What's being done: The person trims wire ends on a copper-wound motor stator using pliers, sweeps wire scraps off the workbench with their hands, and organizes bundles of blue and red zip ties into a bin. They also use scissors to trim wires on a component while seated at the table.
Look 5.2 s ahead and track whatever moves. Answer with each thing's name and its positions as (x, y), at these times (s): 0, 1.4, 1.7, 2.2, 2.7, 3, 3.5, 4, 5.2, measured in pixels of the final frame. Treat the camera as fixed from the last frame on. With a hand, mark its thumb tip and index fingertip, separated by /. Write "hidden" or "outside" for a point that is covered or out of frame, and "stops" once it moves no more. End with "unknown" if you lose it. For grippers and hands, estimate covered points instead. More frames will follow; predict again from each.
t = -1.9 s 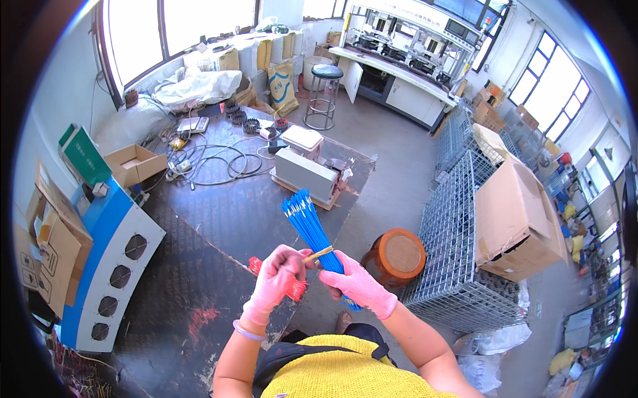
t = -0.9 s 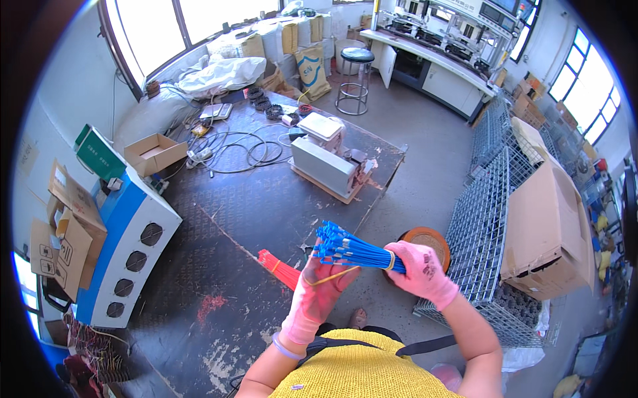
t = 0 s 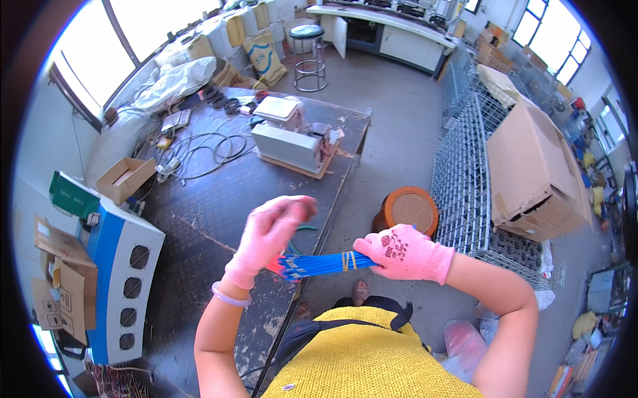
bundle of blue wires: (334, 264) (508, 253) stops
bundle of red wires: (274, 266) (274, 266) (274, 266) (274, 266) (274, 266) (273, 263) (270, 250) (271, 244) (351, 200)
left hand: (291, 206)/(305, 198) (413, 222)/(411, 233) (421, 223)/(419, 233) (350, 246)/(356, 244) (264, 288)/(263, 290) (258, 267)/(267, 267) (264, 275)/(265, 272) (291, 288)/(289, 289) (341, 191)/(349, 193)
right hand: (373, 262)/(369, 252) (498, 261)/(499, 265) (502, 253)/(501, 256) (515, 245)/(525, 251) (351, 248)/(346, 237) (274, 270)/(279, 253) (270, 265)/(266, 249) (266, 255)/(267, 248) (354, 238)/(342, 238)

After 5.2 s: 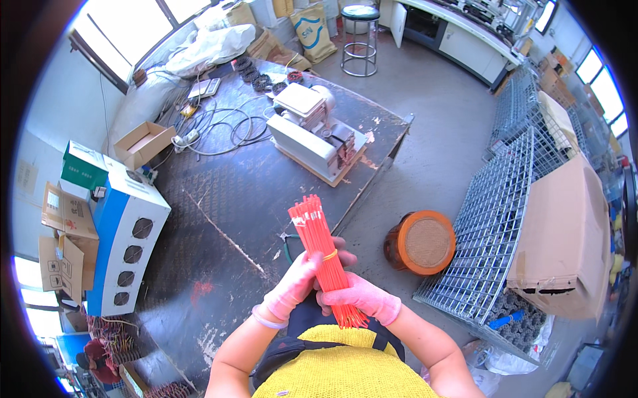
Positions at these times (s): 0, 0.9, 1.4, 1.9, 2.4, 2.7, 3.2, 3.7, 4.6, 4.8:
bundle of red wires: (328, 262) (512, 310) (506, 305) (508, 316) hidden hidden hidden hidden hidden hidden
left hand: (319, 250)/(339, 240) (396, 266)/(403, 270) (376, 262)/(382, 261) (307, 311)/(313, 306) (238, 354)/(243, 352) (242, 365)/(238, 364) (218, 360)/(217, 369) (225, 359)/(222, 366) (226, 353)/(220, 361) (226, 352)/(220, 360)
right hand: (325, 298)/(317, 288) (507, 300)/(504, 300) (506, 308)/(506, 316) (456, 266)/(455, 259) (300, 254)/(313, 227) (292, 255)/(292, 233) (232, 290)/(224, 269) (211, 283)/(201, 265) (190, 307)/(180, 303) (207, 314)/(197, 315)

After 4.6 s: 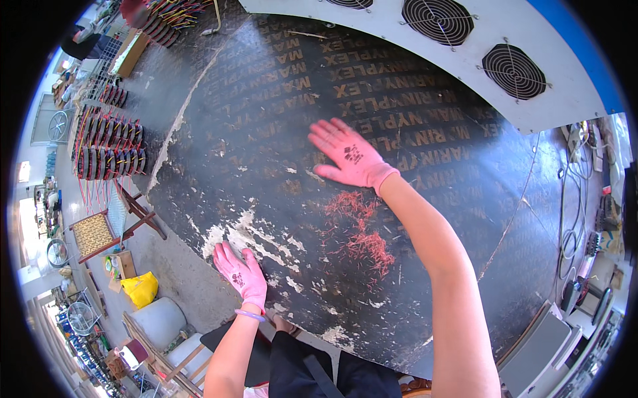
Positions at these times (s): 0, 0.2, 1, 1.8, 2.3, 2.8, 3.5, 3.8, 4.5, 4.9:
pile of red wire scraps: (361, 229) (368, 249) (347, 265) (346, 286) (342, 291) stops
olive-green and yellow bag: hidden hidden hidden hidden hidden hidden (343, 271) (343, 271) (357, 302) (350, 304)
left hand: (244, 252)/(222, 243) (245, 252)/(223, 243) (245, 250)/(224, 242) (254, 324)/(247, 313) (275, 335)/(275, 327) (285, 343)/(285, 335) (300, 357)/(299, 352) (311, 362)/(312, 356) (338, 299)/(334, 289) (324, 288)/(322, 283)
right hand: (317, 172)/(314, 135) (318, 230)/(303, 193) (370, 277)/(371, 237) (319, 258)/(312, 224) (305, 283)/(294, 252) (275, 334)/(263, 310) (344, 301)/(363, 290) (355, 284)/(373, 272) (329, 323)/(333, 313) (387, 324)/(383, 327)

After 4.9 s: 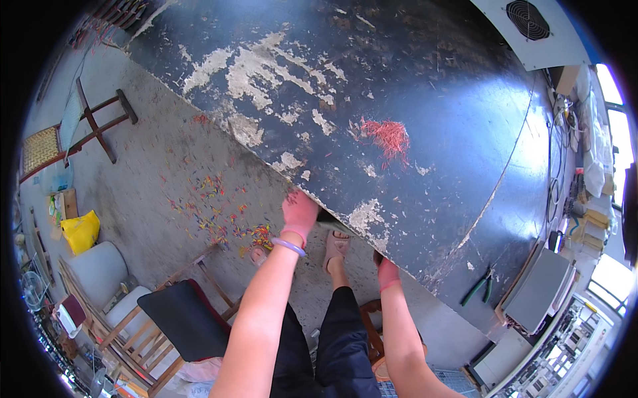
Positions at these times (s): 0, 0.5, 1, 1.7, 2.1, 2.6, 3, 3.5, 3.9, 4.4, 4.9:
pile of red wire scraps: (388, 136) (388, 136) (388, 136) (388, 136) (388, 136) (351, 141) (349, 159) (346, 181) (345, 214) (349, 223) (353, 232)
olive-green and yellow bag: (334, 223) (322, 225) (319, 235) (321, 235) (328, 233) (327, 235) (326, 236) (327, 237) (324, 237) (307, 232) (328, 236)
left hand: (307, 194)/(303, 189) (290, 190)/(286, 187) (266, 193)/(267, 188) (276, 199)/(277, 195) (279, 199)/(278, 197) (279, 199)/(280, 196) (279, 198)/(281, 195) (281, 200)/(282, 195) (280, 209)/(280, 203) stops
right hand: (381, 246)/(375, 252) (382, 240)/(376, 242) (367, 264)/(367, 272) (374, 259)/(370, 270) (413, 197)/(404, 174) (365, 168)/(351, 131) (345, 163)/(324, 140) (361, 194)/(345, 162) (363, 212)/(348, 178) (342, 258)/(322, 228) (292, 177)/(274, 142)

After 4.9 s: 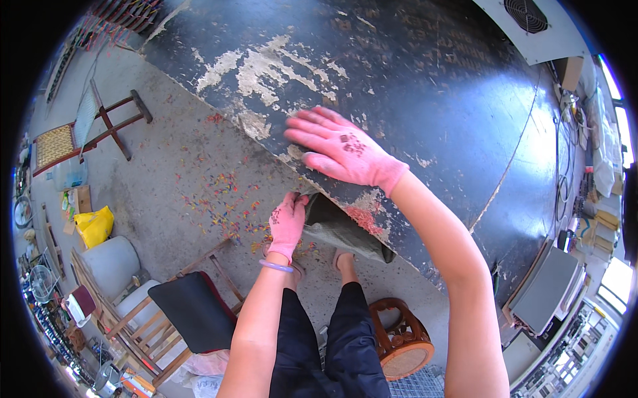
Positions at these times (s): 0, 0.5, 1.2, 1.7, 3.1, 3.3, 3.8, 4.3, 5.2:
olive-green and yellow bag: (342, 230) (342, 229) (327, 225) (321, 225) hidden hidden hidden hidden hidden
left hand: (299, 201)/(299, 196) (300, 201)/(300, 195) (303, 203)/(302, 199) (303, 203)/(302, 199) (316, 208)/(317, 197) (296, 230)/(298, 222) (271, 308)/(274, 302) (245, 329)/(247, 320) (217, 302)/(216, 291)
right hand: (309, 165)/(294, 133) (351, 220)/(333, 191) (353, 250)/(346, 215) (344, 253)/(336, 216) (346, 268)/(349, 255) (365, 220)/(370, 214) (353, 255)/(359, 230) (319, 177)/(334, 137) (459, 278)/(466, 283)

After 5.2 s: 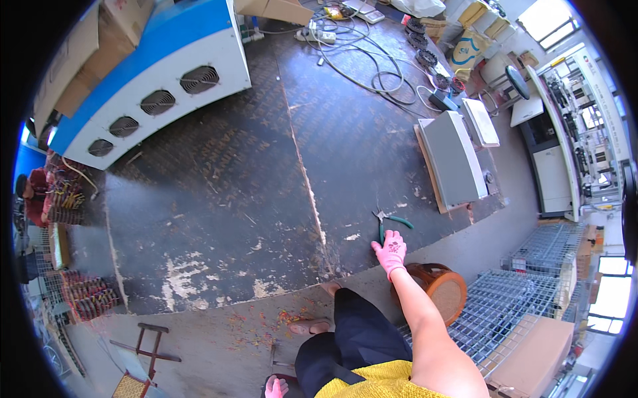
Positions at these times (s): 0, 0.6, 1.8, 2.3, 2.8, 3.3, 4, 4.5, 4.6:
green-handled pliers: (387, 222) (129, 203) hidden hidden hidden hidden hidden hidden hidden
left hand: (274, 380)/(272, 376) (242, 377)/(240, 371) (200, 358)/(198, 356) (197, 356)/(194, 353) (187, 368)/(187, 364) (151, 387)/(149, 382) outside outside outside
right hand: (376, 241)/(389, 234) (175, 206)/(170, 201) unknown

